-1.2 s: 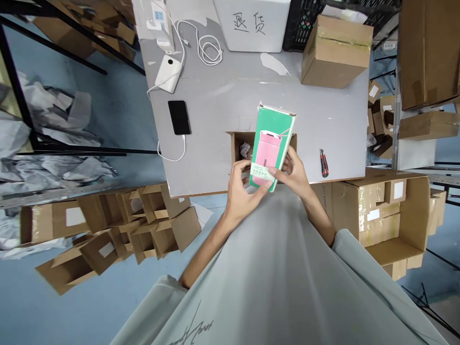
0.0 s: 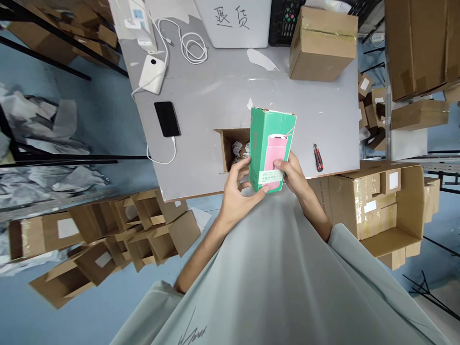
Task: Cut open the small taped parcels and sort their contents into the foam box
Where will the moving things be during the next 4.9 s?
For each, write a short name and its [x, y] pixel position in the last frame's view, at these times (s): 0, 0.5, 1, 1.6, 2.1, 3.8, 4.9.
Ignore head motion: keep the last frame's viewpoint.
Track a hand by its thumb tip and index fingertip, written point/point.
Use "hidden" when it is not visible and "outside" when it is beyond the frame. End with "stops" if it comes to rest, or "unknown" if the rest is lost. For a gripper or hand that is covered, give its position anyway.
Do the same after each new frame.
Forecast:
green and pink product box: [272, 150] [274, 152] [270, 154] [263, 148] [259, 152] [261, 146] [275, 147]
left hand: [270, 186]/[251, 158] [270, 188]/[253, 160] [268, 190]/[250, 162] [266, 186]/[241, 158] [257, 181]/[251, 160] [260, 178]/[243, 157] [267, 180]/[255, 160]
right hand: [272, 157]/[267, 148] [272, 161]/[271, 153] [269, 166]/[267, 153] [257, 170]/[262, 150] [262, 169]/[260, 142] [253, 166]/[264, 136] [271, 158]/[274, 144]

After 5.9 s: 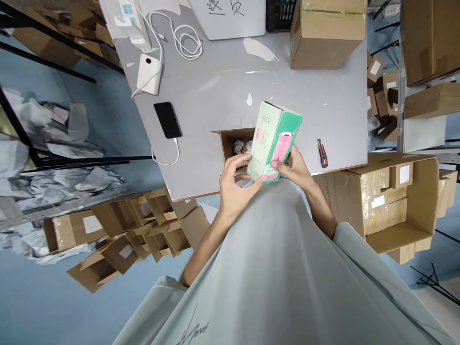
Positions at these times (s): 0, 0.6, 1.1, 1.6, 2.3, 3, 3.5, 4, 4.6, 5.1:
green and pink product box: [274, 143] [274, 138] [280, 151] [301, 109] [337, 13] outside outside stops
open cardboard box with crumpled paper: [241, 149] [241, 149] [241, 149] [241, 149] [241, 149] [241, 149] [241, 149] [241, 149] [255, 151] [219, 167]
left hand: [267, 177]/[252, 157] [256, 167]/[250, 153] [239, 145]/[228, 133] [282, 126]/[268, 113] [332, 46]/[311, 31] outside outside [216, 92]/[204, 93] [226, 162]/[221, 158] [173, 209]/[170, 199]
right hand: [269, 161]/[272, 143] [262, 172]/[276, 140] [275, 175]/[284, 148] [320, 106]/[310, 102] [335, 45]/[326, 37] outside outside [309, 111]/[302, 114] [284, 157]/[281, 154] [229, 192]/[233, 184]

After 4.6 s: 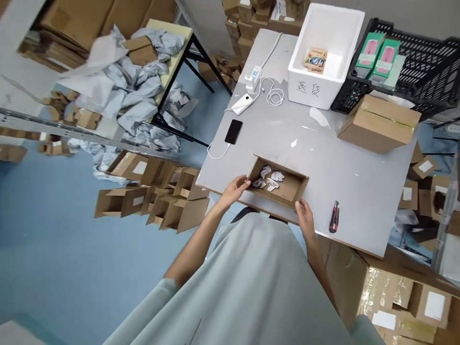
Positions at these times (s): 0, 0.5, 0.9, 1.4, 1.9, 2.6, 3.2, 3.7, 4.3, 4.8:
open cardboard box with crumpled paper: [277, 183] [254, 179] [191, 184] [161, 205] [144, 204] [142, 182] stops
left hand: [249, 181]/[248, 176] [192, 194]/[196, 186] [102, 241]/[107, 233] [66, 261]/[77, 257] unknown
right hand: [296, 202]/[296, 198] [236, 206]/[243, 201] [135, 210]/[151, 201] [77, 213]/[89, 211] [67, 200]/[83, 198] [37, 214]/[63, 209] [60, 248]/[107, 236] [248, 265]/[250, 245] [345, 330]/[335, 308] [365, 341]/[354, 320]

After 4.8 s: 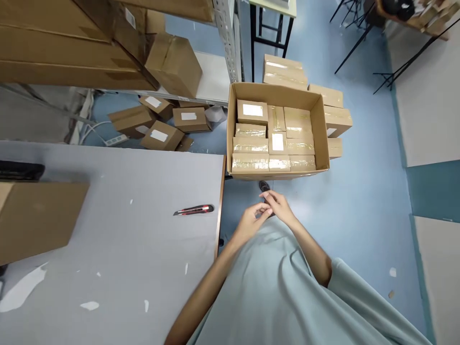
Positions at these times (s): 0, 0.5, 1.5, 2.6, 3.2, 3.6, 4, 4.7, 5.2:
small taped parcel: [250, 163] [250, 163] [249, 160] [65, 335] [135, 291] [131, 286] stops
small taped parcel: [279, 164] [279, 164] [280, 160] [86, 237] [148, 245] [142, 249] stops
left hand: [270, 208]/[270, 211] [246, 171]/[244, 160] [253, 165]/[258, 153] [125, 300]/[86, 285] [152, 293]/[146, 270] [168, 219]/[170, 205] [245, 164]/[247, 154] [254, 159]/[255, 142] [251, 156]/[258, 135]
right hand: [262, 193]/[257, 198] [275, 170]/[270, 158] [276, 169]/[270, 155] [115, 239]/[63, 206] [182, 242]/[163, 234] [207, 194]/[201, 188] [268, 160]/[269, 152] [264, 154]/[281, 144] [269, 155]/[282, 145]

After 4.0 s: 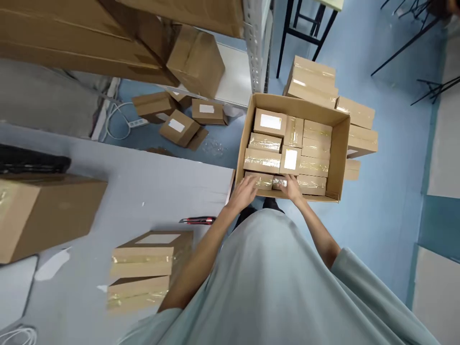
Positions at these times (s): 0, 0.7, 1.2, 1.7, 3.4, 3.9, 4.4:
small taped parcel: [140, 292] [140, 292] [140, 292] [140, 292] [145, 287] [121, 320] [120, 330]
small taped parcel: [147, 255] [147, 255] [147, 255] [147, 255] [153, 254] [132, 282] [129, 292]
small taped parcel: [262, 161] [261, 161] [261, 160] [247, 171] [110, 344] outside outside
small taped parcel with white label: [290, 160] [290, 159] [290, 160] hidden [145, 237] [131, 255] [132, 260]
left hand: [255, 189]/[259, 177] [265, 174]/[269, 155] [262, 176]/[273, 155] [249, 204]/[213, 172] [139, 323]/[143, 323] outside outside
right hand: [279, 184]/[281, 173] [276, 169]/[295, 161] [281, 172]/[296, 162] unknown

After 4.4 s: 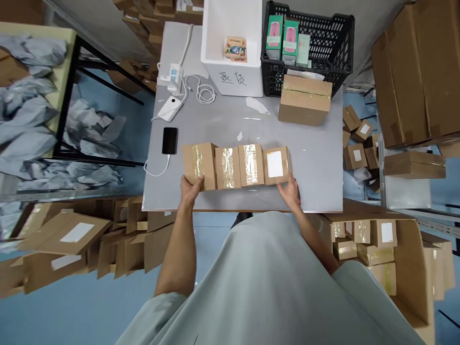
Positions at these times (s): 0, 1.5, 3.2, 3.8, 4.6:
larger taped cardboard parcel: [305, 99] [305, 99] [306, 113] [294, 164] [232, 179]
small taped parcel: [228, 168] [223, 115] [228, 113] stops
small taped parcel: [251, 165] [245, 117] [250, 114] stops
small taped parcel: [199, 166] [194, 107] [200, 104] stops
small taped parcel with white label: [276, 164] [267, 116] [272, 114] stops
left hand: [204, 175]/[193, 174] [199, 124]/[190, 116] [299, 134]/[296, 126] [269, 181]/[269, 169] [199, 188]/[199, 174]
right hand: [279, 182]/[287, 172] [256, 132]/[283, 134] [329, 115]/[330, 114] [308, 182]/[312, 181] [253, 183]/[263, 177]

